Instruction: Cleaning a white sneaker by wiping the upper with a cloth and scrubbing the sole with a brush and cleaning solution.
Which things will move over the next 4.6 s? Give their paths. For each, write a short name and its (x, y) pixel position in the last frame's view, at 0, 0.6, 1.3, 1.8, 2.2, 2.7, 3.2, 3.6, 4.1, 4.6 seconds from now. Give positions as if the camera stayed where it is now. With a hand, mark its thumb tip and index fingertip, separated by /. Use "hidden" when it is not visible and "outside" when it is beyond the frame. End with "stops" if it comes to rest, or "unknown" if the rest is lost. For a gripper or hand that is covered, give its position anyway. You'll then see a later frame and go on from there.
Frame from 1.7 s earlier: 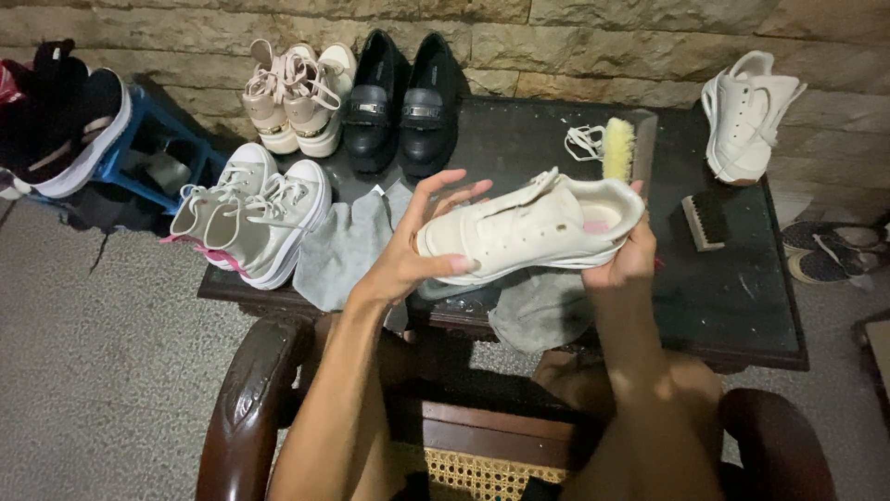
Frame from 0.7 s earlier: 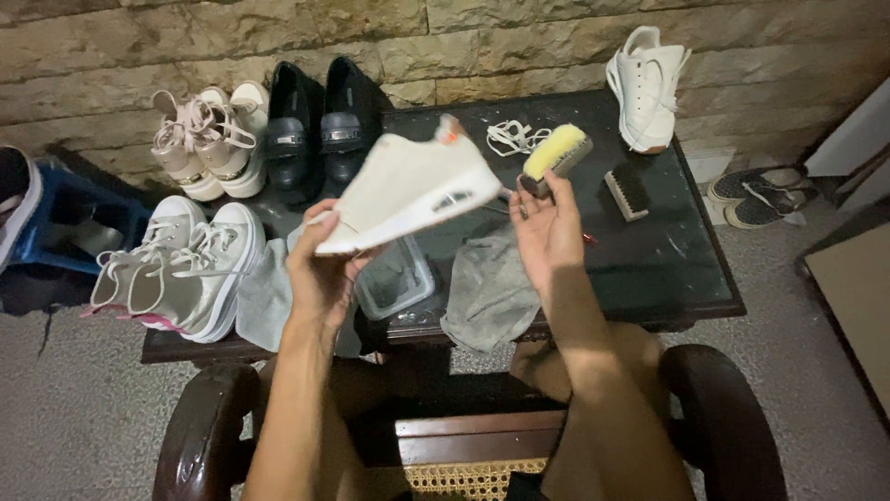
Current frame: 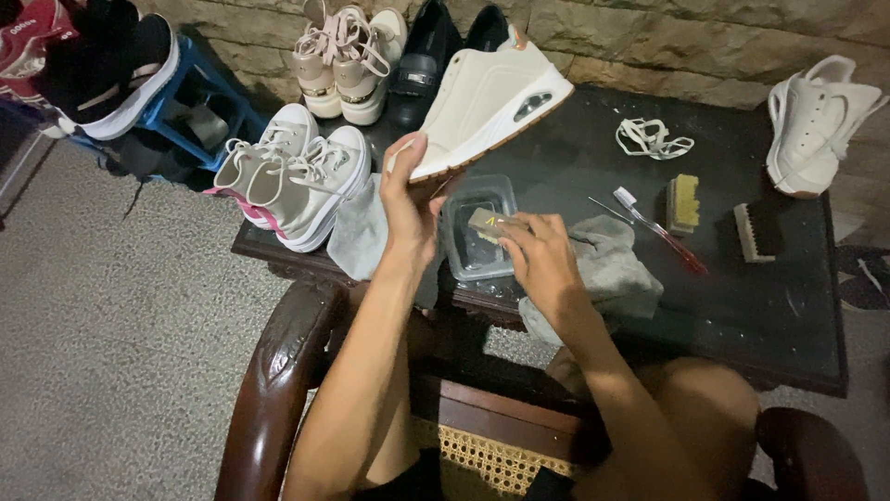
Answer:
white sneaker: (484, 109) (469, 114) (466, 114) (475, 115) stops
wooden brush with pale yellow bristles: (498, 227) (490, 228) (496, 228) (511, 230) (479, 235) (480, 224) (509, 239) (519, 245) (531, 216) (567, 207)
left hand: (419, 138)/(419, 137) (400, 145)/(401, 141) (397, 147)/(403, 147) (400, 148)/(407, 149) (405, 152)/(409, 150) (398, 150)/(405, 147) (401, 150)/(408, 148) (406, 151)/(412, 149) (404, 152)/(410, 151) (399, 148)/(408, 148)
right hand: (500, 242)/(496, 229) (493, 242)/(486, 229) (505, 240)/(495, 226) (524, 245)/(511, 219) (481, 248)/(474, 231) (491, 238)/(484, 220) (523, 248)/(511, 235) (523, 261)/(521, 230) (528, 228)/(542, 219) (554, 213)/(565, 209)

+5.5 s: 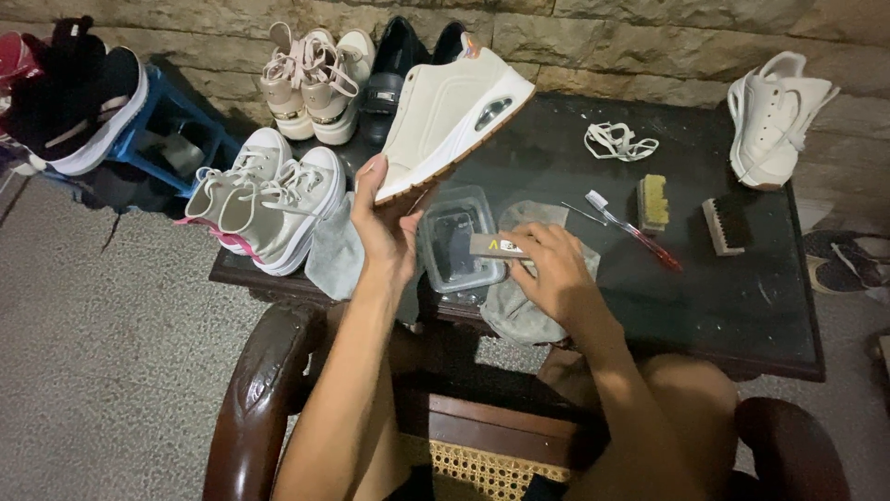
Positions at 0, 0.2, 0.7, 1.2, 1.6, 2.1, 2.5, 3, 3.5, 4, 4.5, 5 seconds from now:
white sneaker: (451, 120) (459, 122) (466, 121) (468, 122) (473, 128) (505, 158) (509, 166) (522, 169) (536, 177) (531, 177) (543, 179) (535, 169)
wooden brush with pale yellow bristles: (501, 246) (502, 245) (500, 241) (502, 239) (546, 203) (606, 188) (583, 197) (590, 201) (579, 209) (621, 190) (563, 224) (534, 239)
left hand: (382, 161)/(387, 158) (386, 161)/(393, 159) (393, 162)/(400, 160) (392, 163)/(396, 158) (393, 164)/(399, 156) (434, 178)/(430, 163) (451, 185)/(446, 169) (467, 188)/(460, 174) (482, 197)/(475, 178) (475, 195)/(467, 171) (476, 195)/(474, 183) (475, 188)/(471, 172)
right hand: (514, 262)/(500, 235) (519, 261)/(499, 238) (519, 258)/(499, 231) (518, 253)/(502, 227) (559, 221)/(565, 178) (616, 199)/(625, 173) (555, 220)/(581, 172) (546, 215)/(574, 177) (541, 230)/(556, 200) (579, 197)/(604, 167) (519, 239)/(535, 207) (501, 255)/(512, 216)

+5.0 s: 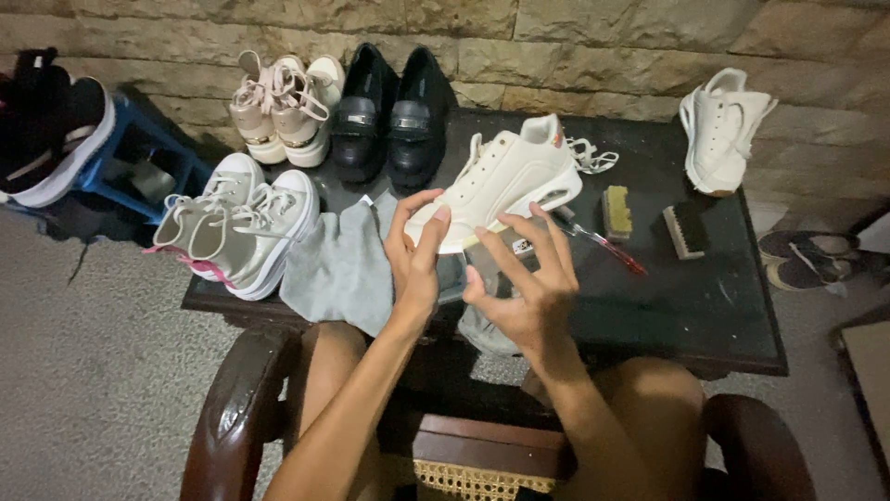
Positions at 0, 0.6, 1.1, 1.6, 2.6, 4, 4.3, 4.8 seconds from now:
white sneaker: (498, 185) (503, 183) (506, 187) (497, 182) (478, 180) (494, 189) (500, 197) (508, 197)
wooden brush with pale yellow bristles: (501, 252) (519, 239) (513, 245) (514, 235) (592, 197) (592, 203) (585, 206) (528, 236)
left hand: (441, 206)/(438, 190) (448, 213)/(442, 193) (448, 211)/(445, 194) (435, 202)/(433, 191) (413, 195)/(418, 188) (430, 202)/(441, 191) (436, 207)/(445, 194) (446, 206)/(457, 197)
right hand: (471, 269)/(478, 231) (482, 257)/(495, 221) (479, 261)/(486, 226) (482, 255)/(490, 225) (551, 195)/(567, 171) (554, 207)/(570, 182) (555, 211)/(564, 186) (496, 248)/(501, 223)

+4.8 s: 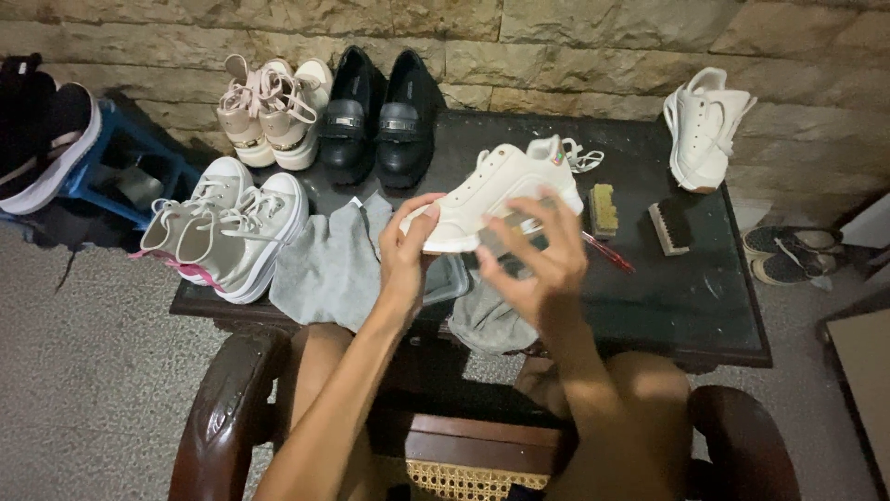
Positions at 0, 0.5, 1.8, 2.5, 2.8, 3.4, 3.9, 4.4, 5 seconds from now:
white sneaker: (494, 196) (482, 183) (490, 188) (487, 185) (493, 185) (490, 191) (482, 184) stops
wooden brush with pale yellow bristles: (513, 234) (529, 212) (506, 238) (518, 232) (506, 240) (494, 248) (522, 223) (513, 224) (541, 211)
left hand: (433, 206)/(444, 197) (422, 199)/(430, 188) (432, 207)/(438, 193) (421, 202)/(428, 192) (423, 206)/(431, 197) (425, 208)/(431, 197) (414, 203)/(426, 199) stops
right hand: (482, 247)/(486, 221) (494, 219)/(503, 193) (472, 253)/(477, 227) (482, 245)/(487, 223) (471, 253)/(476, 231) (463, 266)/(463, 237) (487, 236)/(492, 214) (479, 233)/(487, 210) (501, 219)/(507, 196)

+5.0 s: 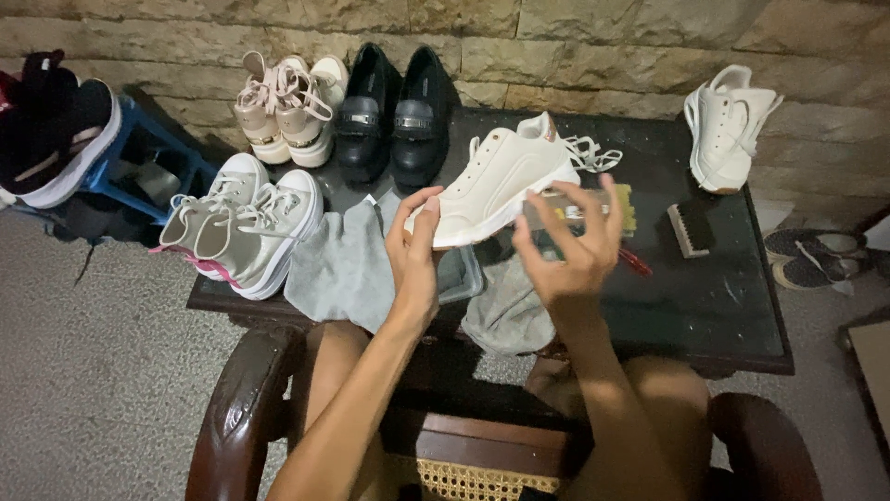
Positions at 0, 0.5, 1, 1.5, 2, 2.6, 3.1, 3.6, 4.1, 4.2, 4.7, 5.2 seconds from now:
wooden brush with pale yellow bristles: (560, 212) (539, 227) (567, 213) (577, 200) (556, 215) (558, 218) (605, 192) (554, 212) (574, 215) (551, 220) (590, 201) (567, 215)
left hand: (432, 201)/(442, 194) (438, 201)/(448, 193) (435, 199)/(446, 192) (430, 194)/(439, 188) (440, 198)/(450, 193) (439, 196)/(451, 191) (426, 191)/(439, 186) (434, 197)/(445, 189) (421, 195)/(434, 190) (425, 198)/(437, 192) (414, 193)/(430, 189) (416, 192)/(430, 188)
right hand: (519, 220)/(526, 196) (504, 241)/(504, 222) (533, 218)/(536, 203) (543, 206)/(545, 186) (521, 226)/(521, 208) (523, 229)/(522, 213) (573, 184)/(584, 162) (517, 225)/(520, 203) (532, 218)/(539, 201) (513, 231)/(517, 215) (548, 205)/(561, 187) (529, 221)/(535, 206)

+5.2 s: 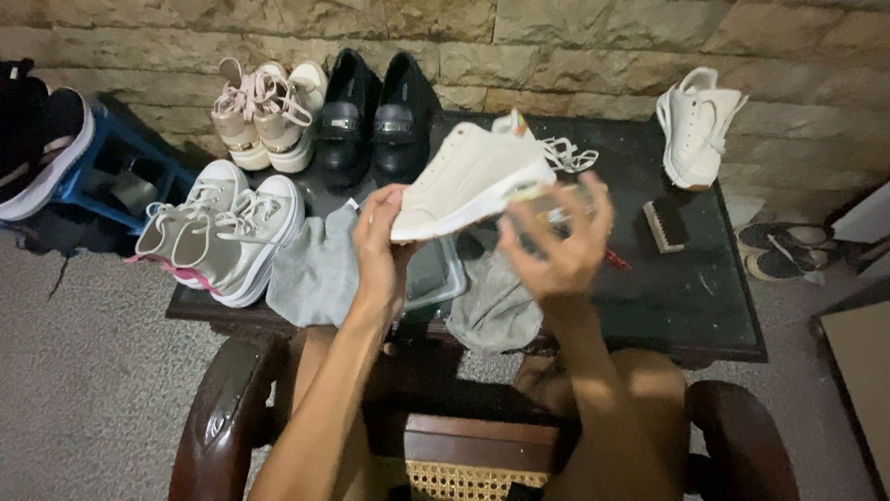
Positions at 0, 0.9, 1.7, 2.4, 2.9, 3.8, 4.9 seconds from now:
white sneaker: (466, 180) (486, 196) (477, 187) (483, 191) (479, 194) (479, 199) (469, 195)
wooden brush with pale yellow bristles: (544, 214) (482, 244) (506, 231) (493, 243) (555, 201) (554, 206) (551, 208)
left hand: (395, 195)/(409, 191) (415, 203)/(426, 200) (416, 204)/(425, 196) (419, 206)/(429, 201) (419, 202)/(432, 200) (420, 203)/(432, 199) (399, 195)/(411, 193)
right hand: (507, 221)/(512, 206) (450, 264)/(450, 240) (470, 238)/(475, 217) (460, 256)/(460, 233) (520, 207)/(530, 185) (522, 213)/(522, 195) (514, 217)/(522, 199)

